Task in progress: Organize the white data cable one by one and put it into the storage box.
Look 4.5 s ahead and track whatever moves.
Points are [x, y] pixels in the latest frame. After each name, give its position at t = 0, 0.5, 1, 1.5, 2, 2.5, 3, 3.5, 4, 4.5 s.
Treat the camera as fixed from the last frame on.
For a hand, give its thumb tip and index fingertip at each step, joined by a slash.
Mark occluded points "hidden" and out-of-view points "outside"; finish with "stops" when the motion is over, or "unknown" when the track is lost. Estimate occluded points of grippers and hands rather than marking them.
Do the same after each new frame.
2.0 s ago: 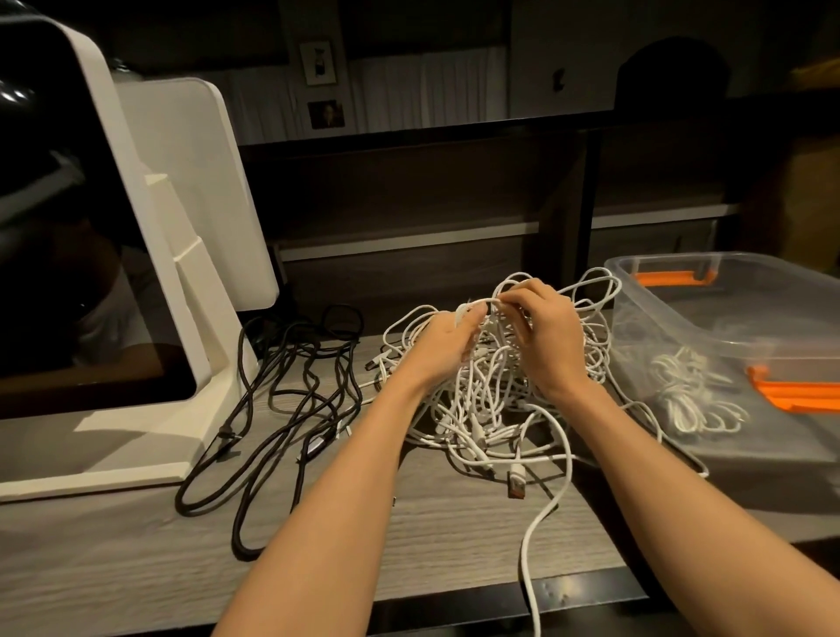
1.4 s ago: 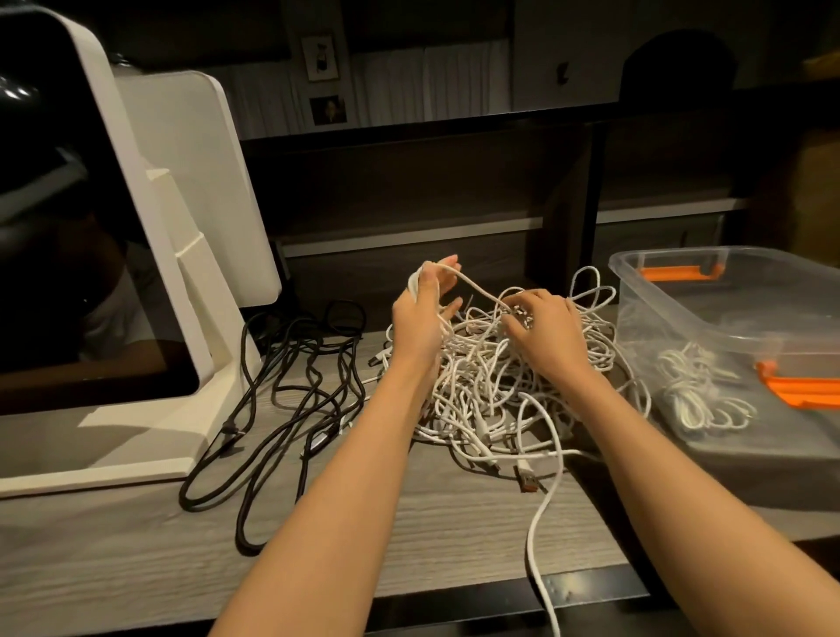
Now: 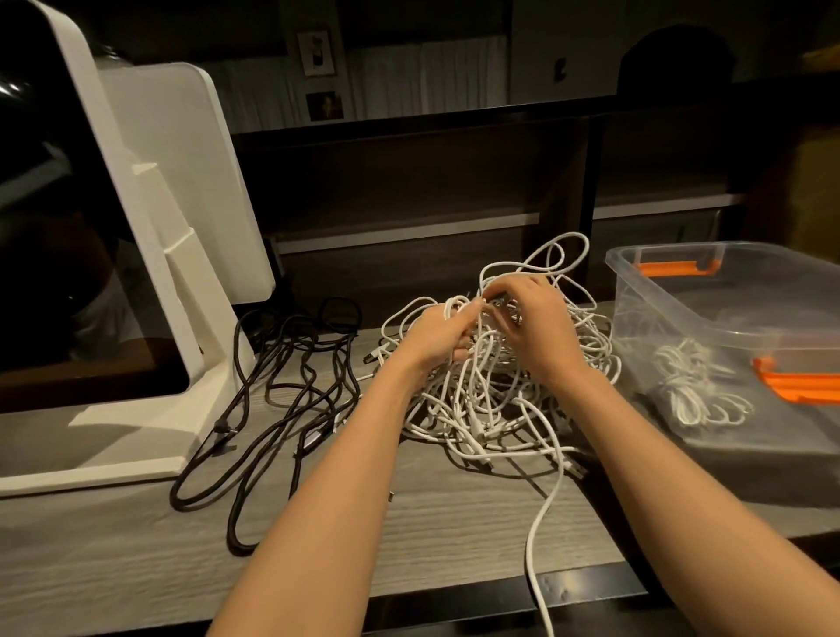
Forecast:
coiled white data cable: [457, 307] [419, 298] [439, 309] [429, 321] [423, 299] [458, 309] [415, 294] [436, 307] [432, 322] [463, 305]
left hand: [481, 300]/[475, 328] [416, 279]/[444, 289] [419, 269]/[460, 274] [407, 277]/[434, 302] [438, 282]/[453, 312] [484, 281]/[474, 341] [421, 274]/[439, 307] [428, 267]/[461, 271] [408, 274]/[436, 297] [492, 302]/[474, 332]
right hand: [487, 309]/[483, 295] [492, 307]/[492, 299] [499, 313]/[505, 302] [497, 319]/[484, 303] [486, 313]/[493, 305] [488, 308]/[493, 297] [502, 309]/[503, 310] [501, 306]/[504, 305] [512, 314]/[516, 311] [495, 326]/[501, 301]

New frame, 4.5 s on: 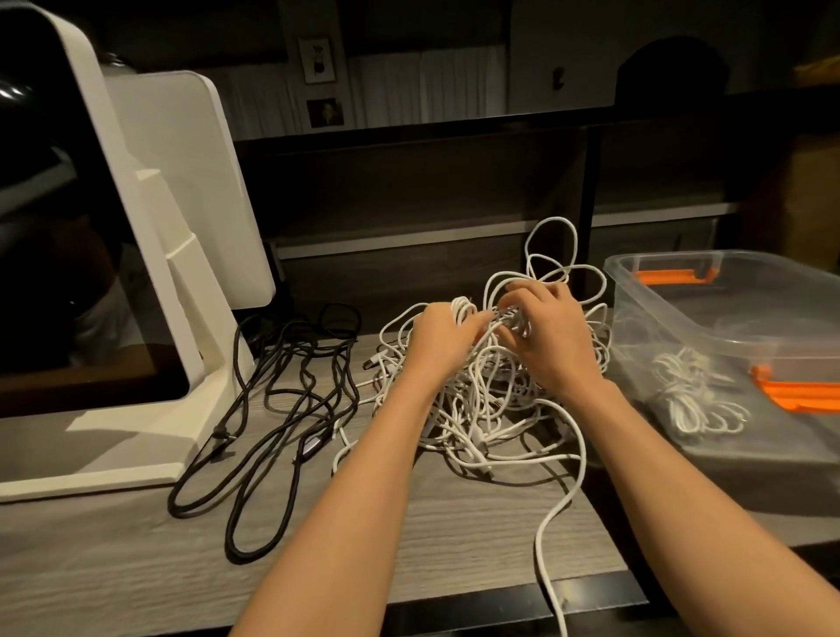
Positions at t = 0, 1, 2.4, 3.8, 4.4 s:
coiled white data cable: [463, 311] [434, 327] [441, 333] [440, 307] [446, 315]
left hand: [492, 308]/[474, 338] [448, 295]/[455, 309] [423, 281]/[446, 306] [457, 287]/[471, 315] [429, 270]/[461, 263]
right hand: [495, 332]/[501, 308] [512, 310]/[503, 294] [521, 316]/[519, 310] [500, 317]/[509, 317] [509, 328]/[516, 302]

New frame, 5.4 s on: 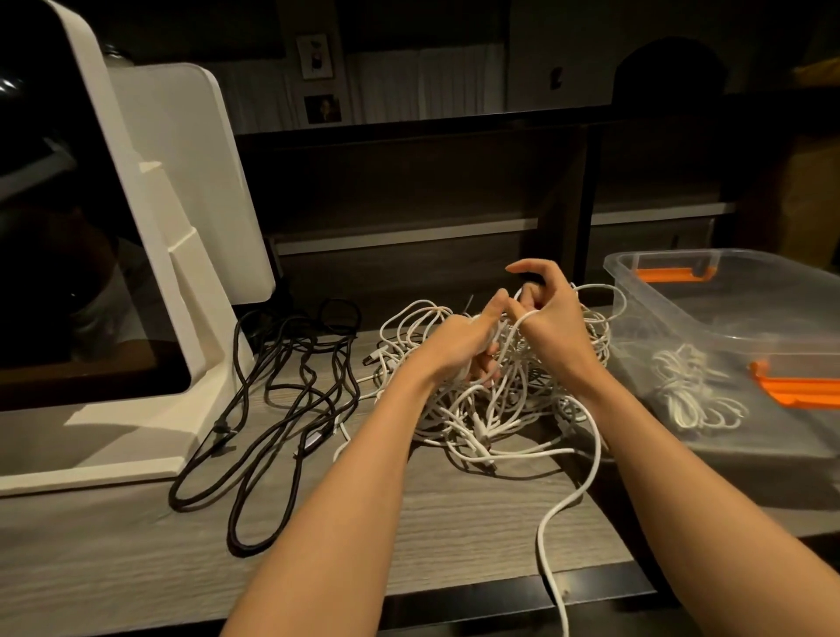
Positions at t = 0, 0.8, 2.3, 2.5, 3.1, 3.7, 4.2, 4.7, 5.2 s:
coiled white data cable: [493, 341] [507, 332] [443, 321] [448, 330] [471, 338] [462, 330] [475, 327] [455, 325] [459, 323]
left hand: [507, 288]/[492, 351] [533, 361]/[482, 362] [433, 274]/[466, 291] [444, 278]/[480, 316] [447, 272]/[511, 346] [426, 286]/[451, 315] [460, 288]/[478, 315] [430, 276]/[425, 299] [424, 280]/[433, 299]
right hand: [505, 300]/[506, 270] [508, 294]/[515, 318] [538, 287]/[520, 285] [537, 279]/[509, 269] [485, 311]/[497, 339] [461, 341]/[474, 367] [467, 311]/[486, 308] [476, 344]/[460, 326] [456, 330]/[475, 355]

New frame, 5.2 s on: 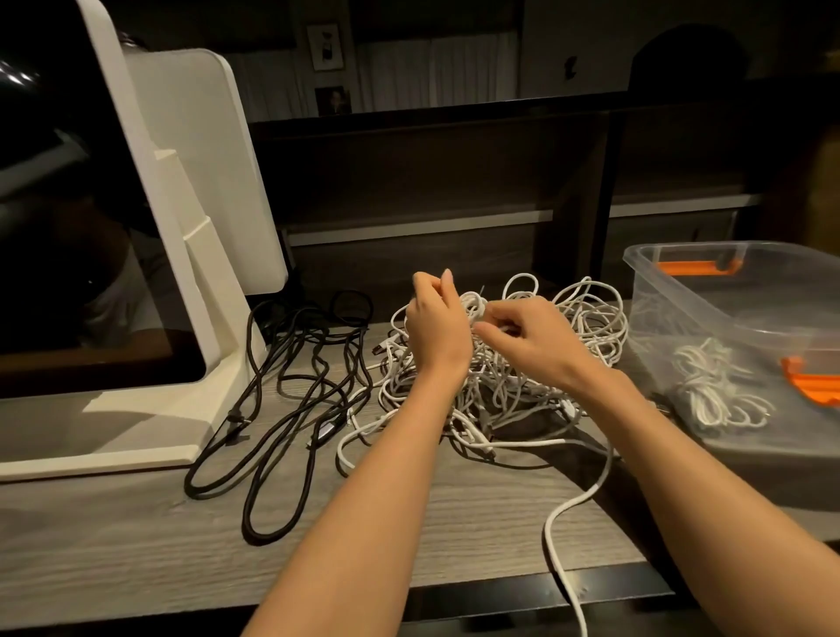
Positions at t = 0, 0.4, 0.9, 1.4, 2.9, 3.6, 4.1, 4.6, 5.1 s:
coiled white data cable: [474, 315] [491, 319] [499, 312] [488, 315] [488, 312] [505, 317] [509, 319] [520, 322] [520, 310]
left hand: [439, 272]/[447, 291] [478, 283]/[499, 297] [520, 315]/[498, 303] [494, 294]/[491, 317] [499, 304]/[493, 306] [524, 337]/[513, 300] [522, 329]/[502, 294] [526, 340]/[516, 315] [529, 327]/[511, 304]
right hand: [471, 322]/[491, 347] [487, 303]/[488, 307] [507, 312]/[525, 319] [490, 323]/[509, 329] [495, 314]/[507, 334] [507, 310]/[516, 329] [520, 299]/[498, 315] [537, 289]/[538, 297] [523, 288]/[523, 289]

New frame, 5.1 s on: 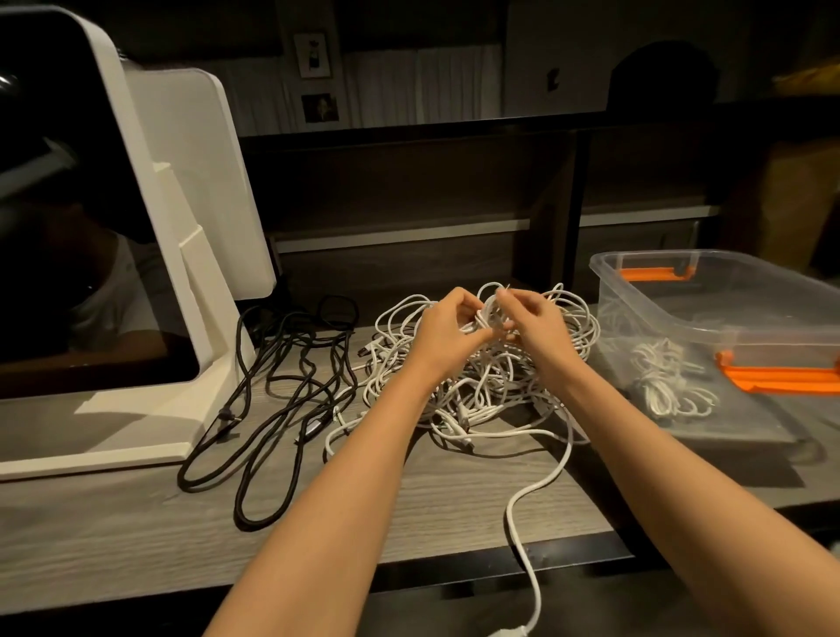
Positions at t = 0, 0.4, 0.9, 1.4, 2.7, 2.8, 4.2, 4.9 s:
coiled white data cable: [493, 313] [540, 278] [658, 246] [688, 362] stops
thick white data cable: [539, 485] [539, 485] [539, 485] [539, 485] [528, 422] [514, 404] [467, 265] [467, 289]
left hand: [502, 328]/[486, 308] [524, 280]/[505, 260] [622, 237]/[633, 242] [630, 267]/[646, 270] [551, 317]/[536, 368] [563, 338]/[549, 372] [448, 281]/[463, 288] [440, 279]/[476, 276]
right hand: [496, 292]/[497, 294] [527, 275]/[521, 280] [633, 228]/[634, 243] [661, 261]/[653, 263] [545, 336]/[538, 349] [545, 322]/[535, 333] [492, 291]/[491, 304] [472, 320]/[476, 331]

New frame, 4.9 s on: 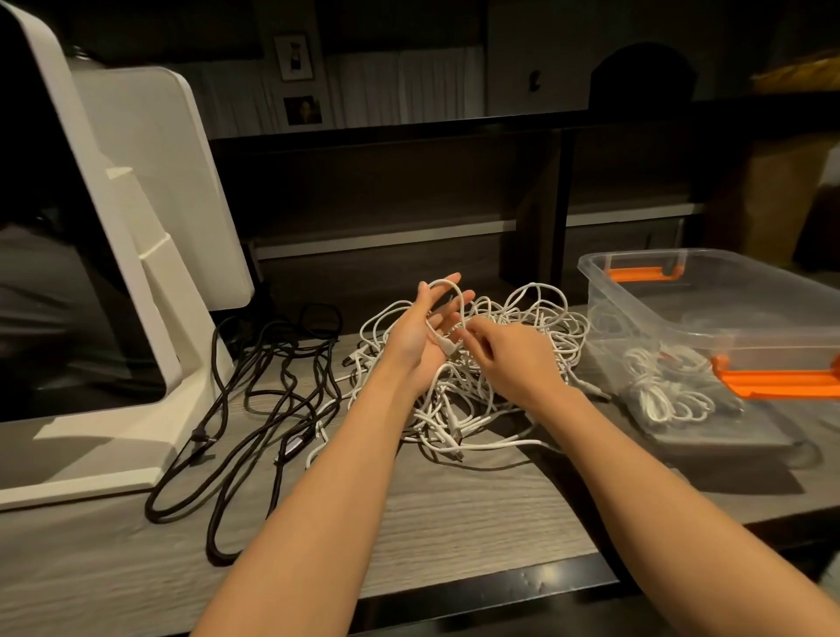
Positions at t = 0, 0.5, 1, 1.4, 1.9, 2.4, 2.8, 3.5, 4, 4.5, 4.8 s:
thick white data cable: [453, 296] [417, 335] [466, 332] [449, 318] [435, 314] [433, 327] [458, 344] [435, 306] [453, 318] [423, 306] [429, 308]
left hand: [425, 284]/[462, 281] [373, 295]/[414, 312] [459, 302]/[472, 351] [455, 296]/[464, 343] [411, 283]/[450, 291] [397, 278]/[441, 319] [440, 281]/[457, 340] [474, 311]/[472, 336] [466, 311]/[448, 323] [427, 301]/[411, 308] [438, 301]/[434, 334]
right hand: [459, 327]/[464, 337] [479, 343]/[475, 338] [459, 324]/[480, 328] [492, 312]/[487, 316] [484, 331]/[486, 334] [469, 311]/[478, 303] [470, 335]/[477, 323] [502, 333]/[494, 296] [496, 314]/[508, 322] [547, 301]/[546, 314] [516, 310]/[519, 279]

